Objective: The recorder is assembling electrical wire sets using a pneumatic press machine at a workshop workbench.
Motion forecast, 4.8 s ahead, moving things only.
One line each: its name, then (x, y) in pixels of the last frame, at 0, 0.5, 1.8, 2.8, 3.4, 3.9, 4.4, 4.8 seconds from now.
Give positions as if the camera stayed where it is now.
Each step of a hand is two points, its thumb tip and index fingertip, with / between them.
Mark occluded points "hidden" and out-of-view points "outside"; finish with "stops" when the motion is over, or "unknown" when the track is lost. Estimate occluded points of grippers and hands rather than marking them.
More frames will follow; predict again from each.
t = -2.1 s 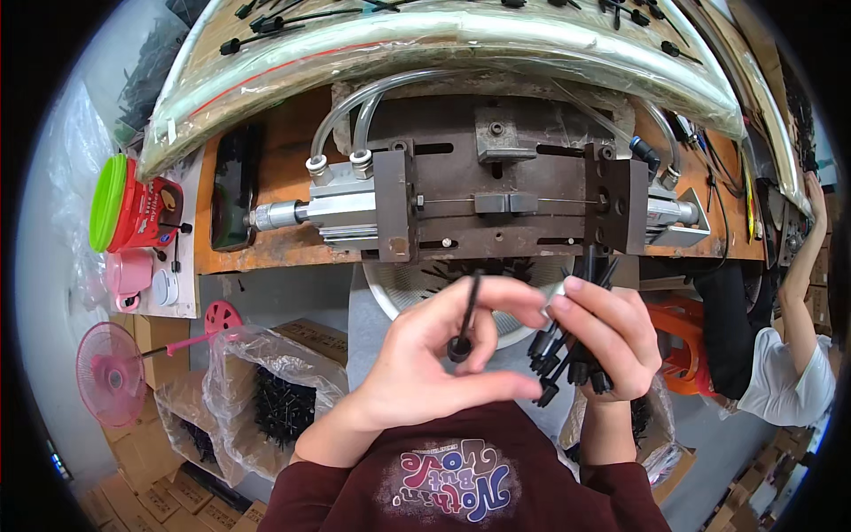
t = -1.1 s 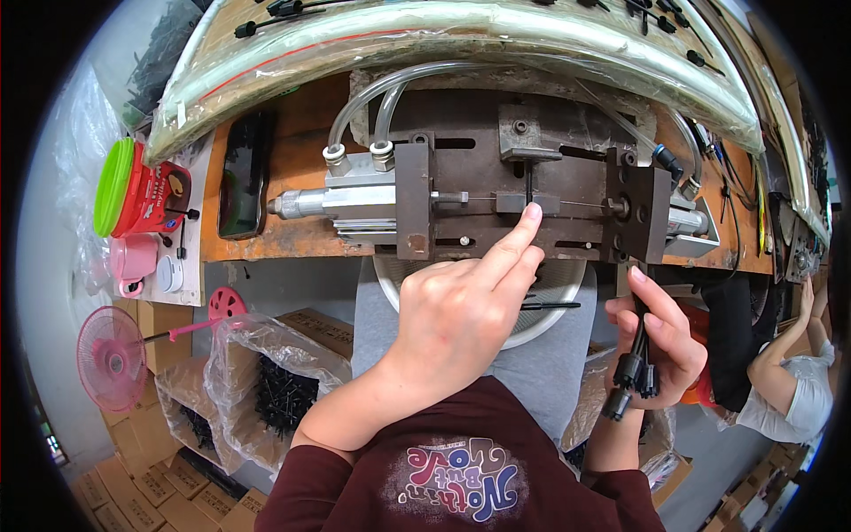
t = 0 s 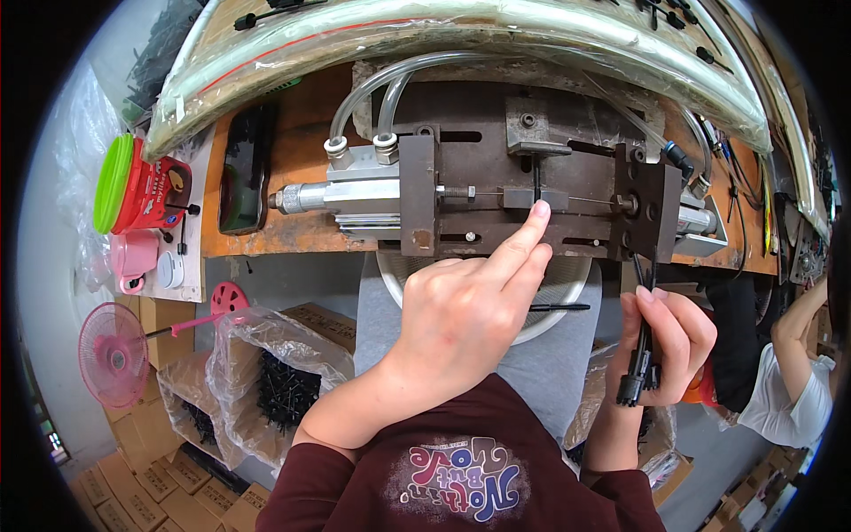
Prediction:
bunch of black plastic stems: (642, 339) (628, 307) (612, 315) hidden hidden hidden hidden hidden
black plastic stem with cap: (539, 307) (510, 387) (530, 427) (548, 310) (480, 297) (478, 312) (511, 366) (562, 360)
black plastic stem with cap: hidden hidden hidden (677, 300) (538, 212) (536, 215) hidden hidden
left hand: (524, 284)/(531, 253) (541, 354)/(562, 317) (577, 405)/(592, 347) (523, 281)/(529, 256) (489, 321)/(491, 335) (471, 321)/(496, 363) (498, 392)/(523, 398) (549, 388)/(536, 392)
right hand: (619, 295)/(642, 287) (607, 284)/(631, 268) (591, 312)/(615, 287) (642, 350)/(711, 274) (548, 284)/(547, 262) (528, 292)/(531, 264) (539, 335)/(522, 328) (623, 287)/(593, 309)

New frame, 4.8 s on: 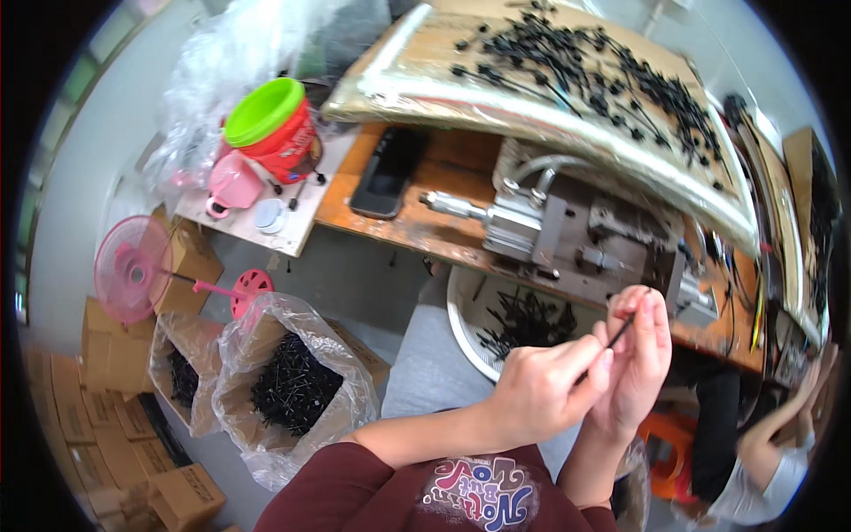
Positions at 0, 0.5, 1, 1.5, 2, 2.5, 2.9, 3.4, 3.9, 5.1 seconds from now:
black plastic stem with cap: (613, 338) outside hidden hidden hidden hidden hidden hidden hidden hidden
black plastic stem with cap: (299, 192) (299, 192) (299, 192) (297, 189) (319, 207) (578, 345) (586, 350) (589, 350) (589, 346) (594, 258)
left hand: (604, 356)/(592, 365) outside (224, 39)/(231, 17) (308, 189)/(292, 178) (323, 208)/(317, 192) (538, 398)/(557, 377) (542, 395)/(560, 376) (546, 391)/(561, 374) (549, 387)/(567, 370) (579, 310)/(583, 298)
right hand: (649, 296)/(633, 306) (684, 306)/(668, 307) (622, 342)/(623, 328) (541, 363)/(547, 340) (551, 355)/(554, 342) (608, 313)/(591, 320) (617, 319)/(598, 324) (614, 329)/(598, 326) (607, 328)/(595, 324) (621, 114)/(587, 60)

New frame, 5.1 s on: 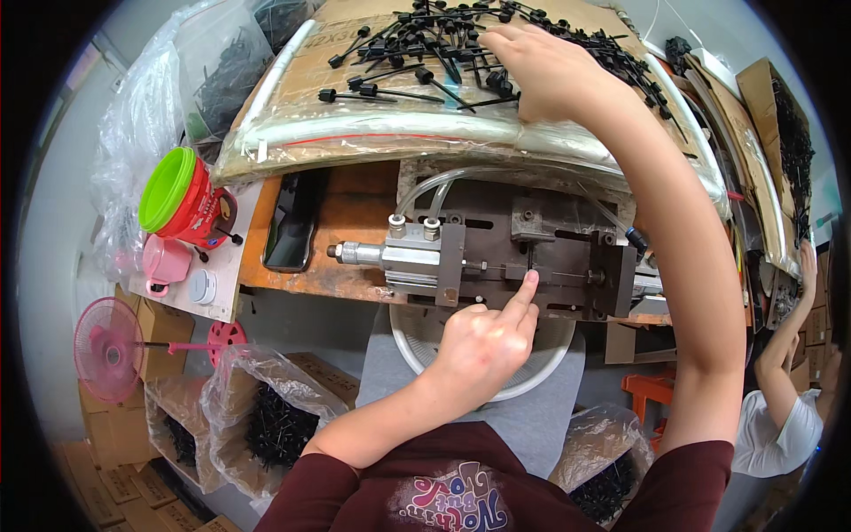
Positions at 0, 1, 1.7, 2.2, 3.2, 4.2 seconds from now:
bunch of black plastic stems: hidden (585, 30) (630, 264) (650, 293) (601, 368) (586, 375)
black plastic stem with cap: hidden hidden (575, 330) (527, 282) hidden hidden
black plastic stem with cap: hidden hidden hidden hidden (568, 376) (531, 289)
left hand: (521, 328)/(523, 315) (483, 418)/(491, 397) (534, 372)/(559, 327) (520, 349)/(524, 325) (554, 430)/(574, 389) (561, 402)/(573, 356)
right hand: (539, 90)/(488, 36) (556, 48)/(567, 43) (579, 267)/(590, 250) (642, 290)/(646, 275) (576, 345)/(592, 333) (559, 366)/(572, 345)

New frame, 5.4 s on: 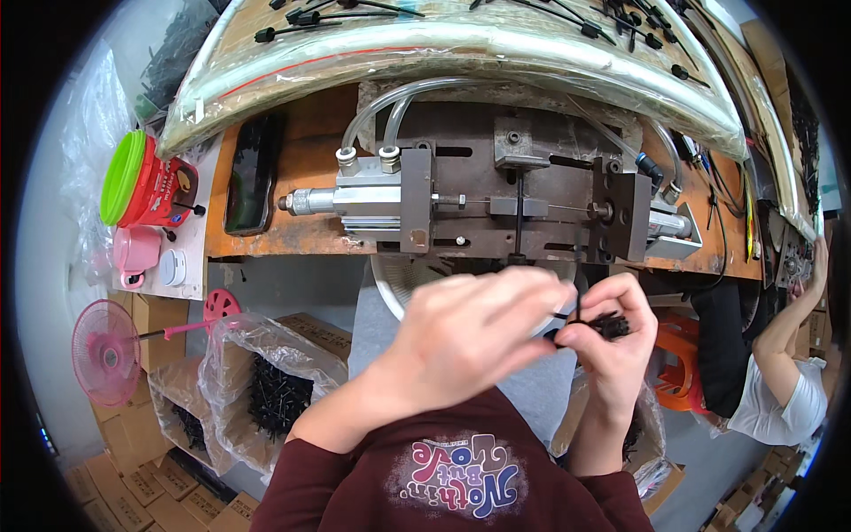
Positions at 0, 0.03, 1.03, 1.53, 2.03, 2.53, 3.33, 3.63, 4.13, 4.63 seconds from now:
bunch of black plastic stems: (598, 323) (597, 325) (607, 331) (641, 319) (618, 327) hidden hidden hidden hidden hidden
black plastic stem with cap: (577, 286) (566, 277) (518, 223) hidden hidden hidden hidden hidden hidden hidden
black plastic stem with cap: hidden hidden hidden hidden hidden (575, 296) (521, 207) hidden hidden hidden
black plastic stem with cap: hidden hidden hidden hidden hidden (614, 309) (598, 294) (534, 246) (521, 210) hidden
left hand: (545, 338)/(559, 290) (547, 346)/(562, 300) (555, 392)/(569, 336) (508, 287)/(515, 265) (553, 362)/(562, 313) (524, 357)/(546, 332) (512, 277)/(518, 253) (499, 338)/(506, 311) (496, 384)/(503, 349) (474, 385)/(472, 369)
right hand: (551, 330)/(589, 301) (546, 333)/(582, 304) (576, 327)/(590, 317) (620, 305)/(639, 291) (577, 324)/(594, 318) (584, 303)/(592, 269) (558, 345)/(590, 316) (536, 294)/(542, 270) (520, 286)/(524, 259) outside

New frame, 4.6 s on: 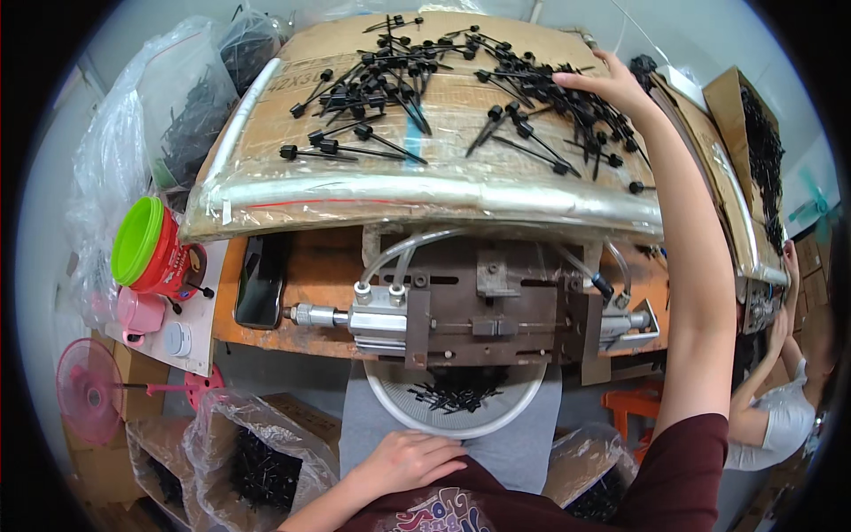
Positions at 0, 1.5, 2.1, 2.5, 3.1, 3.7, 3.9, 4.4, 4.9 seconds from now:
bunch of black plastic stems: hidden hidden hidden (495, 88) (591, 121) (550, 391) (559, 400) (631, 374) (624, 397)
black plastic stem with cap: hidden hidden hidden hidden hidden hidden (523, 444) (500, 350) (495, 324)
left hand: (459, 465)/(457, 452) (447, 465)/(443, 460) (449, 465)/(443, 460) (449, 464)/(443, 460) (459, 458)/(461, 447) (492, 447)/(499, 417) (494, 473)/(501, 443) (488, 419)/(502, 394) (488, 382)/(493, 363)
right hand: (560, 83)/(593, 51) (532, 128)/(519, 90) (520, 126)/(501, 85) (514, 116)/(505, 86) (583, 106)/(577, 101) (549, 379)/(538, 373) (567, 385)/(553, 378) (634, 371)/(638, 357) (607, 395)/(632, 393)

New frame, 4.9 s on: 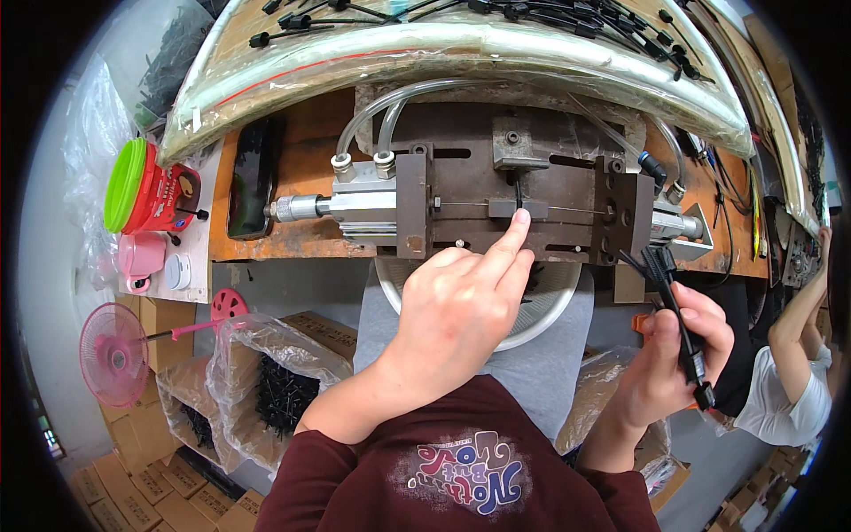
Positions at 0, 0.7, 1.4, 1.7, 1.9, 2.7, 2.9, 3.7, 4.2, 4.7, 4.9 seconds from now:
bunch of black plastic stems: (678, 319) (647, 346) (628, 339) (620, 339) (608, 349) (621, 327) (633, 326) (606, 329) (655, 320) (610, 335) (581, 344)
black plastic stem with cap: hidden (542, 259) (126, 93) hidden hidden hidden hidden hidden hidden hidden hidden
black plastic stem with cap: hidden hidden hidden hidden hidden (516, 224) (518, 212) (519, 244) hidden hidden hidden
black plastic stem with cap: hidden hidden hidden hidden hidden hidden hidden (570, 355) (520, 215) stops
black plastic stem with cap: hidden hidden hidden hidden hidden hidden hidden hidden hidden (582, 300) (540, 298)
left hand: (510, 283)/(517, 259) (519, 316)/(534, 293) (178, 161)/(133, 130) unknown
right hand: (658, 314)/(687, 316) (614, 319)/(648, 337) (614, 317)/(633, 328) (605, 318)/(624, 330) (595, 322)/(611, 332) (596, 297)/(622, 300) (616, 312)/(642, 318) (626, 309)/(624, 290) (645, 309)/(671, 281) (584, 325)/(613, 317) (560, 329)/(569, 312)

